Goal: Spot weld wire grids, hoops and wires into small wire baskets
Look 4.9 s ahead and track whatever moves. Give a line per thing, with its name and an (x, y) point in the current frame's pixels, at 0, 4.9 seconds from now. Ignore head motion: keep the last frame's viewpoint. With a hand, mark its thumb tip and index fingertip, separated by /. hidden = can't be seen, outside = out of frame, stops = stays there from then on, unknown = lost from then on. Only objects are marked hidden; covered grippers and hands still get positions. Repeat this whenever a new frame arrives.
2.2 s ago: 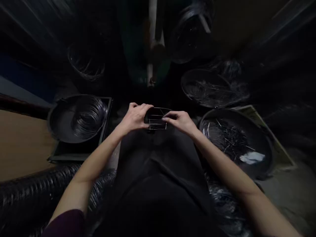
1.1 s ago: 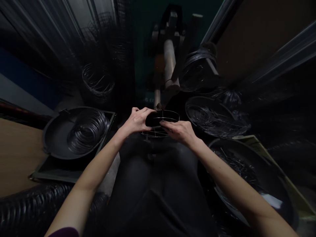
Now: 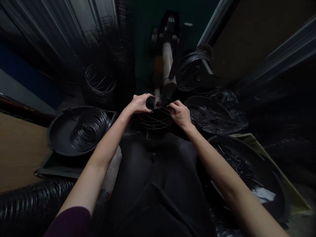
left hand: (152, 112)/(154, 99) (105, 183)/(108, 170)
right hand: (167, 108)/(166, 109) (212, 115)/(217, 110)

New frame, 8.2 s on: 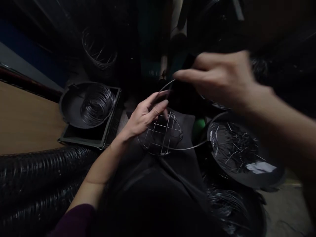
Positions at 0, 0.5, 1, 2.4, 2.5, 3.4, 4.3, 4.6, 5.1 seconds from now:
round wire grid basket: (160, 132) (161, 131) (160, 132) (172, 136) (172, 136) (164, 134) (161, 135) (166, 134) (168, 132)
wire hoop: (184, 113) (160, 131) (160, 133) (172, 134) (172, 134) (164, 134) hidden hidden hidden
wire hoop: hidden hidden hidden (94, 108) (95, 110) (81, 93) (162, 132) stops
left hand: (163, 99)/(167, 92) (143, 114)/(146, 110) (152, 123)/(146, 114) (102, 111)/(99, 110) (104, 112)/(102, 111) (54, 103)/(60, 104) (153, 114)/(155, 111) (152, 115)/(154, 113) (150, 114)/(152, 112)
right hand: (193, 71)/(181, 72) (178, 116)/(174, 110) (179, 119)/(174, 114) unknown

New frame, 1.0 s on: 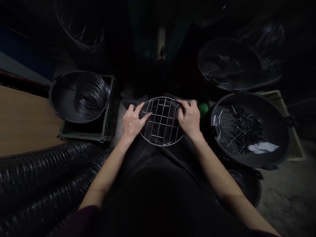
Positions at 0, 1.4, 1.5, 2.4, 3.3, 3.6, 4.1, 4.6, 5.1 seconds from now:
round wire grid basket: (161, 121) (173, 123) (173, 123) (165, 122) (161, 123) (166, 122) (168, 120) stops
wire hoop: (161, 121) (173, 122) (173, 122) (165, 122) hidden hidden hidden hidden hidden
wire hoop: hidden (87, 102) (89, 103) (66, 84) (162, 120) stops
left hand: (151, 112)/(144, 102) (97, 104)/(94, 103) (99, 104)/(97, 104) (36, 99)/(45, 100) (151, 102)/(154, 98) (150, 103)/(153, 100) (149, 102)/(151, 100) (152, 103)/(154, 99) (154, 101)/(157, 97)

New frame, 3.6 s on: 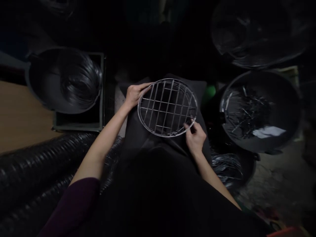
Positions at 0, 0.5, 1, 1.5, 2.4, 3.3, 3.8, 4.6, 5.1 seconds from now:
round wire grid basket: (167, 108) (169, 106) (171, 104) (170, 105) (166, 104) (161, 91) (160, 91) (164, 90) (164, 85)
short straight wire: hidden hidden hidden hidden hidden hidden hidden (217, 91) (160, 83)
left hand: (151, 88)/(153, 84) (149, 87)/(151, 84) (153, 87)/(155, 82) (155, 85)/(159, 79) (153, 87)/(156, 81) (159, 100)/(158, 55) (155, 103)/(154, 72) (159, 102)/(163, 76) (156, 92)/(161, 62)
right hand: (186, 124)/(188, 117) (163, 133)/(185, 118) (198, 117)/(197, 108) (191, 120)/(196, 110) (165, 132)/(190, 117) unknown

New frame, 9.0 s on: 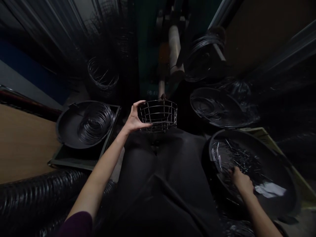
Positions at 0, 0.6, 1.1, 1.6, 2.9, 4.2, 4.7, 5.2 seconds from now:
round wire grid basket: (157, 116) (165, 120) (164, 114) (165, 112) (160, 103) (166, 119) (165, 115) (165, 111)
short straight wire: (232, 170) (167, 124) (166, 110) (166, 106) hidden hidden hidden hidden
short straight wire: hidden hidden hidden hidden (226, 148) (169, 125) (168, 110) (166, 105)
left hand: (152, 124)/(143, 101) (159, 129)/(162, 114) (159, 122)/(159, 106) (160, 117)/(160, 101) (150, 114)/(144, 92) (159, 127)/(161, 112) (159, 122)/(161, 106) (158, 117)/(159, 102)
right hand: (230, 167)/(232, 168) (168, 125)/(167, 123) (167, 121)/(163, 115) (168, 115)/(164, 111) (220, 153)/(220, 154) (169, 126)/(168, 123) (169, 120)/(165, 116) (168, 115)/(164, 111)

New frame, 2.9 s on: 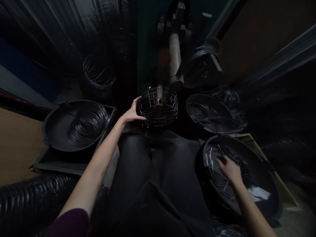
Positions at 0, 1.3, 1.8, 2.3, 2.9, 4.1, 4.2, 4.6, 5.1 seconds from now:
round wire grid basket: (158, 107) (164, 124) (163, 119) (163, 114) (160, 113) (153, 113) (152, 114) (158, 121) (164, 121)
short straight wire: (220, 153) (167, 129) (166, 114) (164, 108) hidden hidden hidden hidden hidden
short straight wire: hidden hidden hidden hidden hidden hidden hidden (177, 136) (161, 123)
left hand: (148, 117)/(142, 94) (156, 131)/(160, 116) (157, 126)/(159, 110) (156, 121)/(158, 105) (157, 113)/(157, 98) (147, 119)/(135, 95) (147, 119)/(137, 98) (151, 127)/(149, 109) (158, 128)/(158, 114)
right hand: (214, 158)/(214, 158) (167, 130)/(166, 127) (167, 125)/(163, 120) (166, 119)/(162, 115) (171, 111)/(170, 110) unknown

